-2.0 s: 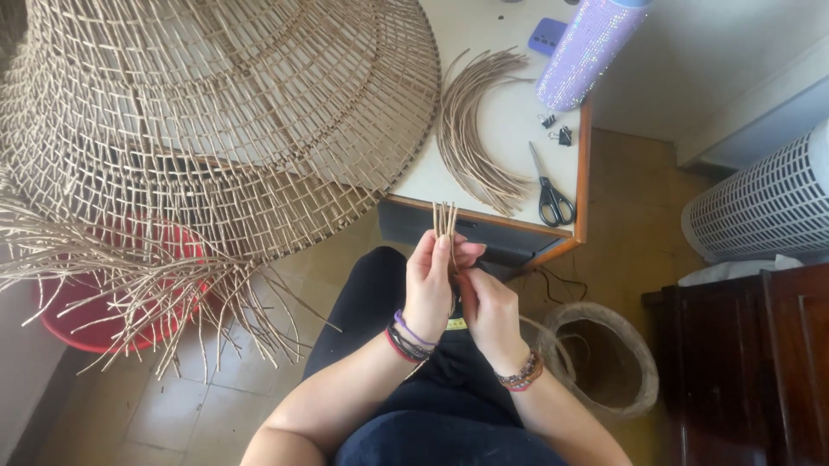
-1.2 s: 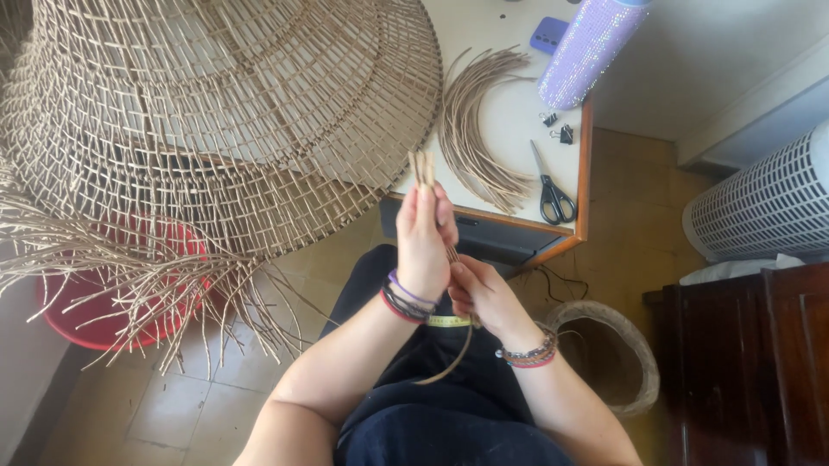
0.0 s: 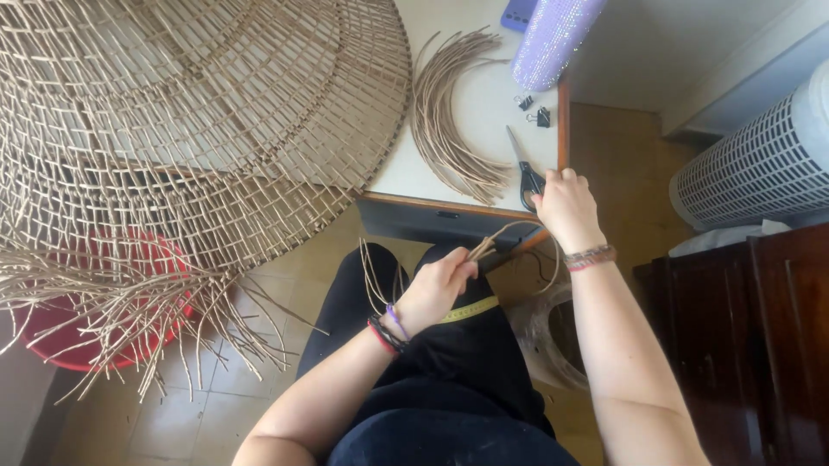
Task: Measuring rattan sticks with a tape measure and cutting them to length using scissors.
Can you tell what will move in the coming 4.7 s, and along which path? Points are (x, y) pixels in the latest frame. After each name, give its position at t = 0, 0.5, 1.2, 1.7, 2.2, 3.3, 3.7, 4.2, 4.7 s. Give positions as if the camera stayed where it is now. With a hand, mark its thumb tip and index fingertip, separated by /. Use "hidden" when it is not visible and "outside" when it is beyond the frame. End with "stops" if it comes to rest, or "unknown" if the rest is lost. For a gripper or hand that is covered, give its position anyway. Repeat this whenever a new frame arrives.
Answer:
black-handled scissors: (527, 173) (565, 214) (488, 292) (536, 193) (529, 175) (529, 175) (529, 175) (528, 168) (524, 291)
bundle of rattan sticks: (434, 287) (410, 273) (416, 302) (424, 286) (409, 275) (370, 222) (403, 310) (433, 288) (408, 274)
long rattan strand: (538, 230) (518, 215) (523, 257) (505, 267) (483, 248) hidden hidden (533, 232) (524, 224)
left hand: (473, 265)/(472, 276) (434, 252)/(441, 272) (447, 291)/(438, 311) (451, 282)/(452, 303) (426, 243)/(451, 231) (264, 169)/(286, 167) (496, 324)/(492, 255) (468, 269)/(468, 278) (432, 256)/(441, 274)
right hand: (534, 198)/(550, 181) (538, 253)/(546, 224) (481, 322)/(484, 312) (514, 221)/(541, 201) (501, 264)/(497, 289) (487, 287)/(483, 298) (493, 320)/(500, 328) (529, 193)/(546, 184) (554, 322)/(523, 301)

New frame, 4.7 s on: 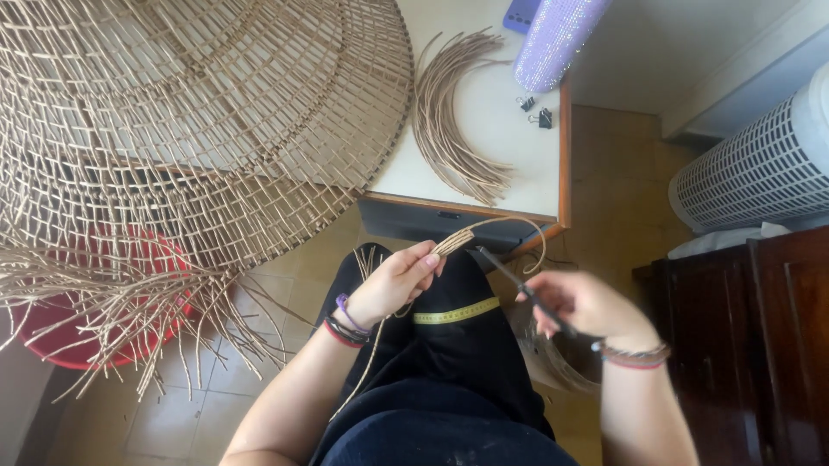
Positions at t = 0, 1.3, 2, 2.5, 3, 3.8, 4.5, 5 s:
black-handled scissors: (525, 290) (531, 161) (534, 168) stops
yellow tape measure: (457, 313) (457, 313) (457, 313) (457, 313) (453, 326) (444, 315) (408, 330) (410, 317)
long rattan strand: (525, 223) (488, 251) (544, 222) (493, 270) (457, 283) (517, 277) (455, 283) (438, 280)
left hand: (432, 254)/(440, 272) (446, 263)/(445, 287) (423, 206)/(426, 196) (425, 188)/(419, 191) (453, 313)/(446, 307) (383, 279)/(380, 284) (417, 269)/(412, 248) (434, 268)/(425, 244)
right hand: (553, 321)/(523, 300) (532, 176)/(538, 169) (555, 185)/(540, 175) (496, 276)/(469, 273) (458, 290)/(460, 289) (522, 286)/(524, 288) (464, 294)/(461, 297) (448, 290)/(446, 296)

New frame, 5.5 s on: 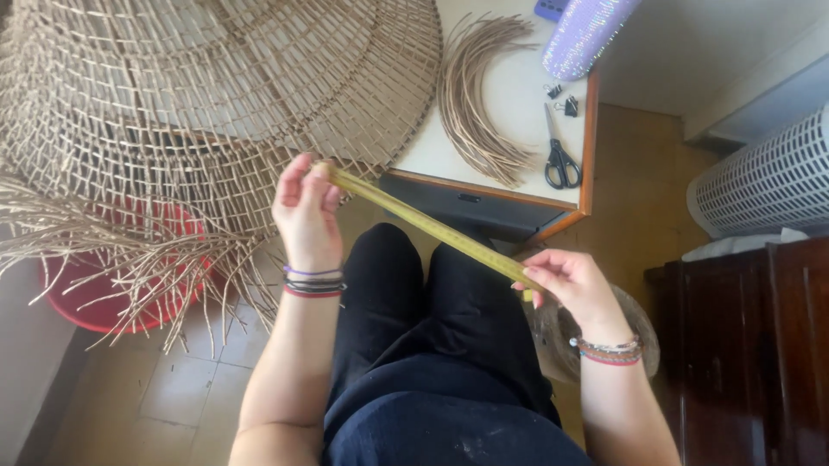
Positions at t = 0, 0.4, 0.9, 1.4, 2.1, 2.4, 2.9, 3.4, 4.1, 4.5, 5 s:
black-handled scissors: (557, 154) (557, 154) (557, 154) (557, 154) (557, 154) (557, 154) (557, 154) (550, 153) (502, 283) (501, 275) (556, 160)
yellow tape measure: (430, 227) (432, 220) (435, 220) (440, 221) (447, 239) (538, 271) (473, 278) stops
long rattan strand: (427, 220) (420, 217) (421, 218) (425, 218) (449, 255) (411, 275) (392, 290) (451, 237) (481, 264) (538, 241) (527, 239)
left hand: (320, 169)/(308, 157) (291, 173)/(279, 167) (278, 176)/(266, 174) (273, 177)/(261, 174) (308, 183)/(298, 177) (516, 269)/(524, 257) (457, 285)/(450, 290) (457, 238)/(465, 254) (486, 263)/(484, 288) (487, 262)/(482, 289) (482, 245)/(482, 269)
right hand: (528, 269)/(519, 272) (545, 260)/(538, 263) (559, 257)/(549, 262) (573, 264)/(560, 268) (577, 269)/(565, 269) (539, 283)/(533, 281) (478, 280)/(476, 272) (557, 178)/(567, 171) (479, 322)/(486, 289) (482, 301)/(483, 299) (554, 180)/(566, 168)

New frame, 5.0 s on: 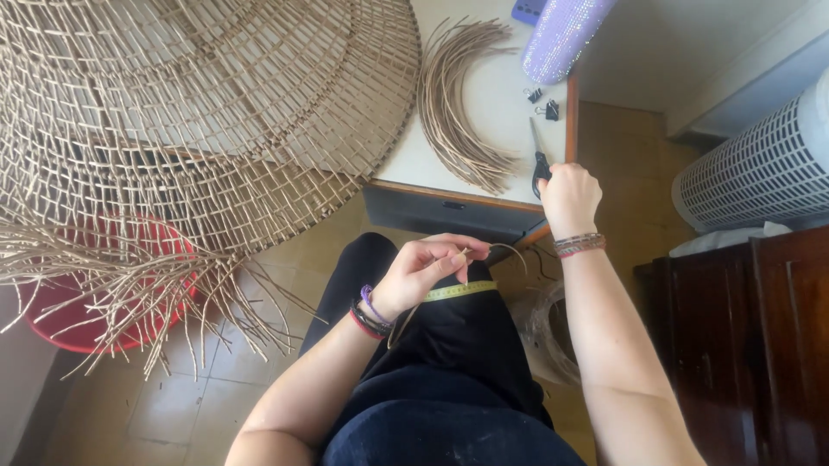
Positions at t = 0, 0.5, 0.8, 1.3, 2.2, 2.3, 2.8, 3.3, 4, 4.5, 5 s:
black-handled scissors: (540, 164) (541, 166) (541, 166) (541, 166) (541, 166) (540, 163) (593, 181) (510, 272) (543, 203) (533, 170) (533, 170)
bundle of rattan sticks: (412, 308) (437, 289) (451, 286) (416, 223) (436, 281) (429, 278) (400, 266) (404, 286) (415, 282) (421, 274) (456, 263)
long rattan strand: (512, 250) (492, 250) (464, 279) (430, 231) (523, 234) (522, 230) (523, 221) (549, 254) (500, 249) (502, 240) (468, 249)
left hand: (466, 257)/(468, 281) (468, 246)/(474, 241) (472, 255)/(478, 256) (321, 168)/(332, 165) (481, 256)/(480, 269) (473, 252)/(474, 268) (436, 246)/(441, 267) (449, 266)/(450, 295) (451, 262)/(456, 284) (442, 242)/(451, 267) (461, 240)/(483, 238)
right hand: (540, 184)/(551, 172) (473, 264)/(460, 262) (456, 292)/(440, 305) (509, 278)/(499, 277) (519, 196)/(522, 194) (539, 182)/(555, 168) (560, 208)/(578, 177) (492, 317)/(487, 275) (515, 228)/(541, 207) (504, 212)/(486, 211) (466, 259)/(455, 276)

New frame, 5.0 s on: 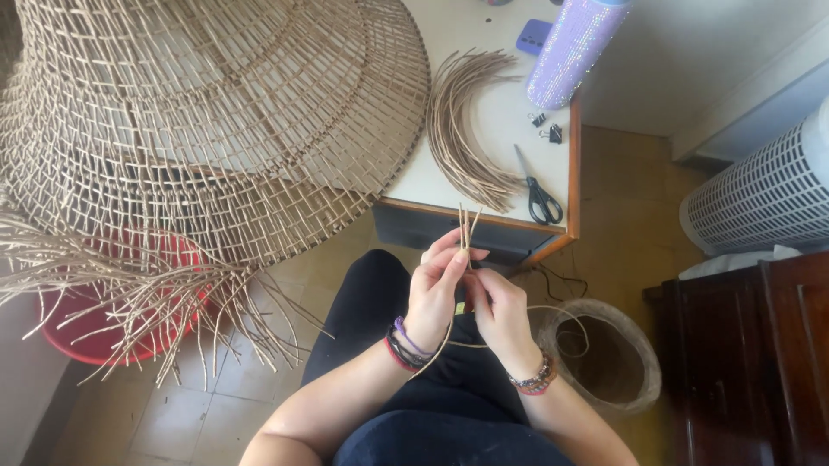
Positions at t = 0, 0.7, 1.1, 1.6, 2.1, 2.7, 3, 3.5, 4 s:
black-handled scissors: (536, 192) (536, 192) (536, 192) (536, 192) (558, 190) (500, 290) (490, 300) (542, 191) (542, 186)
bundle of rattan sticks: (460, 278) (432, 247) (417, 281) (453, 292) (430, 278) (429, 291) (422, 313) (427, 303) (434, 280)
long rattan strand: (471, 265) (454, 267) (475, 298) (529, 266) (522, 244) (536, 263) (515, 268) (510, 268) (491, 250)
left hand: (465, 256)/(486, 254) (379, 196)/(396, 206) (346, 203)/(285, 182) (480, 283)/(477, 293) (452, 264)/(458, 279) (461, 287)/(457, 298) (456, 303)/(447, 326) (465, 288)/(469, 305) (443, 236)/(457, 246)
right hand: (470, 275)/(459, 291) (474, 285)/(474, 304) (513, 302)/(513, 316) (514, 231)/(514, 225) (548, 205)/(566, 184) (494, 326)/(489, 305) (488, 330)/(482, 325) (546, 208)/(554, 198) (501, 269)/(486, 281)

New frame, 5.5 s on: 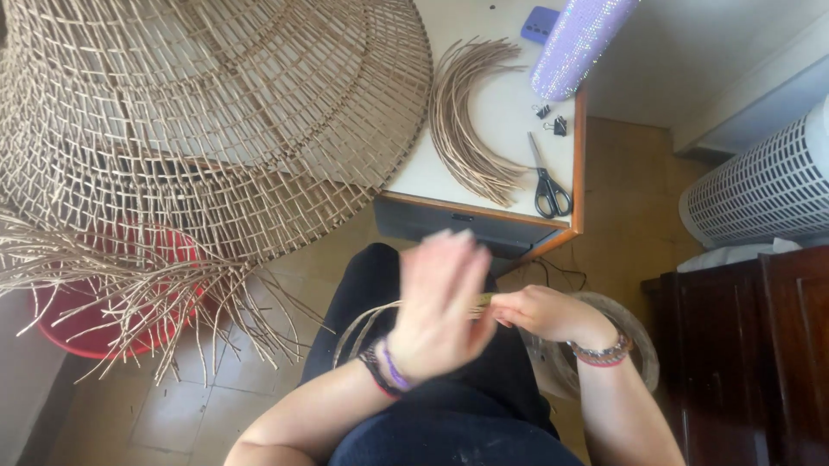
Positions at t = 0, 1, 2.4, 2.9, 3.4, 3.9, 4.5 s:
black-handled scissors: (545, 181) (555, 177) (513, 298) (544, 185) stops
bundle of rattan sticks: (395, 308) (430, 263) (425, 307) (430, 297) (425, 281) (458, 255) (418, 227)
long rattan strand: hidden (524, 241) (521, 281) (511, 270) (490, 247) (465, 262) (442, 252)
left hand: (491, 302)/(486, 254) (450, 252)/(453, 265) (467, 309)/(454, 327) (470, 283)/(468, 299) (442, 244)/(451, 264) (458, 250)/(477, 256) (355, 157)/(385, 166)
right hand: (493, 306)/(505, 326) (543, 207)/(563, 188) (518, 336)/(495, 331) (538, 209)/(557, 196) (509, 263)/(496, 285) (467, 272)/(459, 281) (464, 274)/(460, 297)

